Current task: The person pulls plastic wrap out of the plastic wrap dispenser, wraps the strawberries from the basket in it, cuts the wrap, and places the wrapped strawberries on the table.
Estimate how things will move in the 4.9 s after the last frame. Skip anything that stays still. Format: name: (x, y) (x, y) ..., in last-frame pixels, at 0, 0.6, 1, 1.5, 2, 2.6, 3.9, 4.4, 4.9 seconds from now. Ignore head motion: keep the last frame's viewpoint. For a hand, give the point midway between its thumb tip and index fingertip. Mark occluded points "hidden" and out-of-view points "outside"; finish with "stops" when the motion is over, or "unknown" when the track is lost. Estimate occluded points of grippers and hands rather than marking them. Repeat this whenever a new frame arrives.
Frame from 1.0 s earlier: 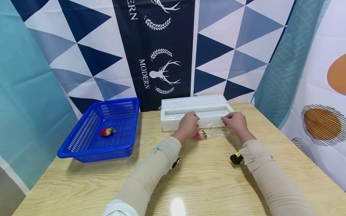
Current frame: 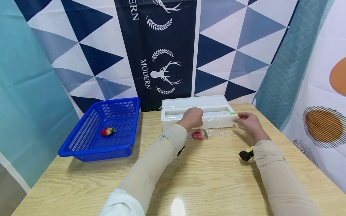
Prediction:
white plastic wrap dispenser: (198, 114) (193, 115) stops
left hand: (204, 122) (207, 115) (234, 119) (233, 117) (227, 114) (225, 115) (219, 116) (218, 117) (215, 116)
right hand: (241, 116) (231, 115) (232, 118) (230, 118) (229, 114) stops

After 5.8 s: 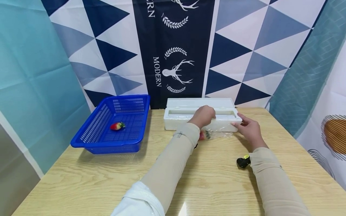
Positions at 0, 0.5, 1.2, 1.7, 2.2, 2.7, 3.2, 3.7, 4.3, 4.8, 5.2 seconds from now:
left hand: (218, 119) (214, 118) (210, 119) (208, 118) (205, 118) (200, 117) (198, 117) (196, 117) (193, 117) (191, 117) (190, 116)

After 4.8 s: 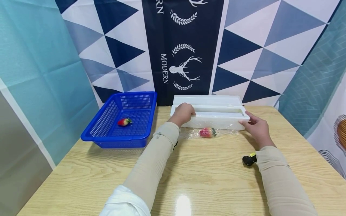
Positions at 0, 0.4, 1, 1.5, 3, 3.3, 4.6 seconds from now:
sheet of clear plastic wrap: (212, 130) (212, 130) (212, 130) (212, 130) (212, 130) (212, 130) (219, 130)
left hand: (198, 115) (196, 114) (196, 114) (195, 114) (183, 114) (180, 114) (208, 134)

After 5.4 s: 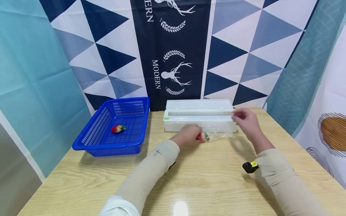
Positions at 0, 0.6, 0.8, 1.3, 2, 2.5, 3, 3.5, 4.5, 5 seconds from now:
red strawberry: (202, 137) (199, 149) (198, 154) (200, 151) (196, 148) (195, 146) (195, 145) (198, 144) (199, 134) (199, 128)
sheet of clear plastic wrap: (211, 133) (202, 149) (201, 153) (200, 151) (194, 149) (198, 146) (199, 145) (205, 145) (203, 133) (202, 127)
left hand: (205, 140) (202, 152) (201, 157) (203, 152) (198, 142) (189, 146) (182, 145) (206, 145) (209, 137) (208, 130)

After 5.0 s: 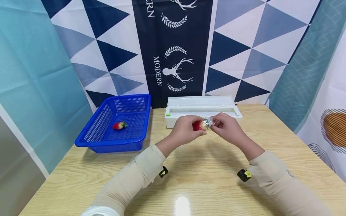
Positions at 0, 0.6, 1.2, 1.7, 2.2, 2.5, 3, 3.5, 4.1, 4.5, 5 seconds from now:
sheet of clear plastic wrap: (204, 124) (206, 121) (207, 124) (205, 128) (202, 126) (201, 123) (201, 125) (202, 124) (204, 128) (200, 129) (198, 129)
left hand: (210, 127) (212, 123) (214, 127) (212, 131) (204, 127) (194, 124) (197, 119) (205, 125) (204, 126) (203, 128) (202, 128)

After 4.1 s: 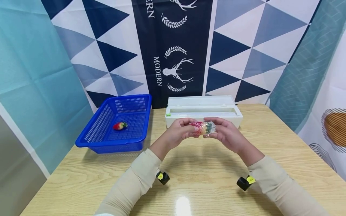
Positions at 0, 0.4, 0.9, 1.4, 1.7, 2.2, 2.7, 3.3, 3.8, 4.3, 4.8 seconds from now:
red strawberry: (202, 128) (199, 129) (197, 130) (198, 131) (195, 134) (196, 137) (190, 134) (161, 115) (143, 110) (138, 111) (140, 122)
sheet of clear plastic wrap: (204, 128) (200, 129) (199, 130) (199, 131) (196, 134) (197, 137) (193, 134) (163, 115) (145, 109) (139, 111) (141, 121)
left hand: (204, 126) (203, 128) (202, 128) (200, 128) (204, 133) (204, 138) (199, 137) (171, 117) (149, 112) (143, 114) (146, 123)
right hand: (214, 121) (213, 126) (212, 128) (213, 129) (210, 131) (207, 133) (208, 133) (208, 139) (209, 141) (210, 142) (209, 144)

